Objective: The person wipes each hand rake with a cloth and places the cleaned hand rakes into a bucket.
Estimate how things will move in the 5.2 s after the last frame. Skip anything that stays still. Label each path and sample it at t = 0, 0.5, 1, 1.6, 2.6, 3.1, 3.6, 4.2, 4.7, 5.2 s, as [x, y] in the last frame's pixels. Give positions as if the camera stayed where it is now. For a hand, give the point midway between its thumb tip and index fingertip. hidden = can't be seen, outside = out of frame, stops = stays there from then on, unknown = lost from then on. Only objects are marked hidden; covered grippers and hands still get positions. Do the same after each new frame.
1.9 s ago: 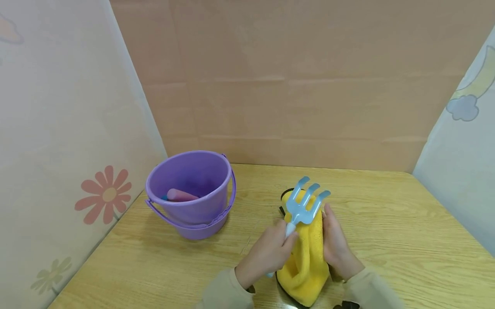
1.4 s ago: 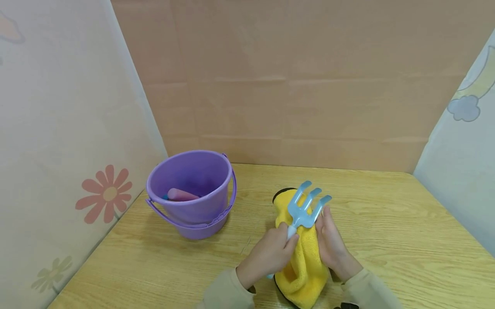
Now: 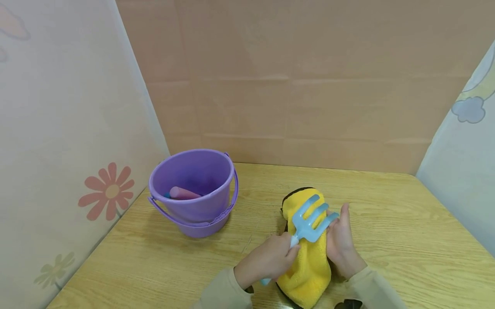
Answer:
light blue hand rake: [296, 238] [291, 240] [289, 239] [290, 237] [294, 225] [296, 232] [294, 235] [290, 237] [289, 237] [291, 232]
yellow and black cloth: [308, 253] [307, 250] [310, 243] [320, 232] [301, 249] [302, 248] [304, 246] [312, 235] stops
left hand: [301, 255] [295, 258] [293, 257] [293, 254] [299, 242] [300, 249] [297, 254] [293, 255] [292, 256] [293, 250]
right hand: [334, 200] [331, 201] [333, 202] [348, 198] [320, 212] [329, 206] [333, 204] [333, 206] [333, 207] [343, 201]

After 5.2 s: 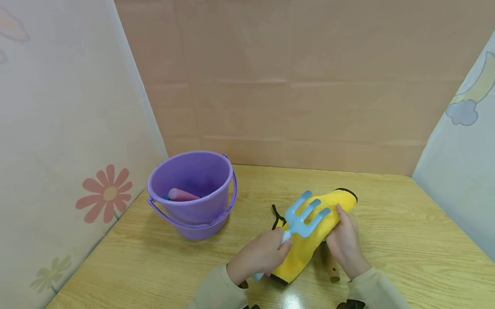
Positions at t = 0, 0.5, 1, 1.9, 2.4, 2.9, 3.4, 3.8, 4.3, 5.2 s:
light blue hand rake: [289, 233] [292, 226] [294, 227] [295, 236] [291, 239] [285, 240] [281, 237] [278, 230] [259, 207] [234, 190]
yellow and black cloth: [312, 235] [305, 243] [299, 249] stops
left hand: [292, 251] [297, 244] [299, 245] [299, 254] [293, 258] [287, 259] [281, 252] [277, 244] [260, 221] [232, 205]
right hand: [341, 202] [330, 204] [319, 210] [333, 206] [330, 212] [327, 215] stops

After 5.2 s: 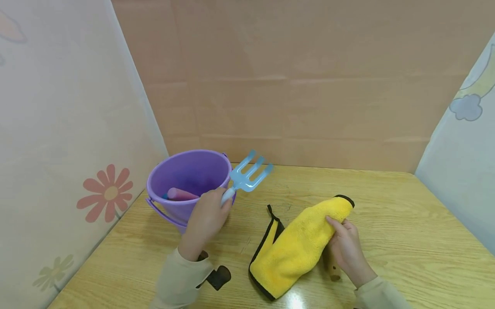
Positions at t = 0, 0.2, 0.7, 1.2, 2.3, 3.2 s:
light blue hand rake: [232, 190] [225, 187] [211, 183] [202, 186] [191, 189] [205, 185]
left hand: [231, 204] [222, 202] [209, 197] [198, 200] [187, 202] [197, 184]

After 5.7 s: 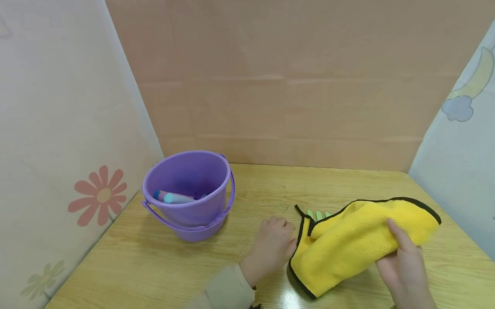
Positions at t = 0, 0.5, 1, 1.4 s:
yellow and black cloth: [356, 241] [370, 245] [372, 247] [379, 248]
left hand: [297, 241] [314, 260] [328, 270] [327, 279]
right hand: [399, 217] [420, 222] [423, 222] [433, 222]

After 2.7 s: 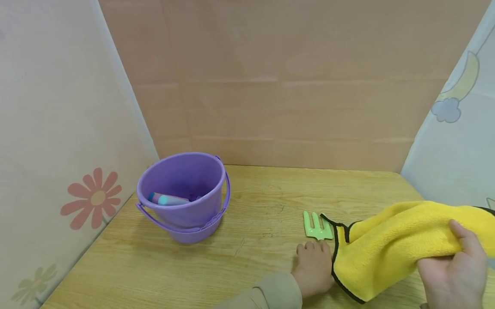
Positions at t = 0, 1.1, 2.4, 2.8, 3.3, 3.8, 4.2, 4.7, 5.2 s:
yellow and black cloth: [404, 242] [390, 236] [367, 215] [360, 212] [350, 207] [313, 214] [309, 211] [312, 214] [309, 220]
green hand rake with wooden handle: [319, 236] [311, 240] [302, 221] [299, 218] [290, 217] [285, 215] [286, 219] [288, 224] [288, 223]
left hand: [337, 265] [317, 263] [305, 235] [301, 234] [290, 234] [287, 233] [289, 233] [292, 236] [292, 236]
right hand: [467, 222] [433, 214] [394, 190] [380, 187] [366, 191] [312, 211] [291, 226] [291, 215] [293, 212]

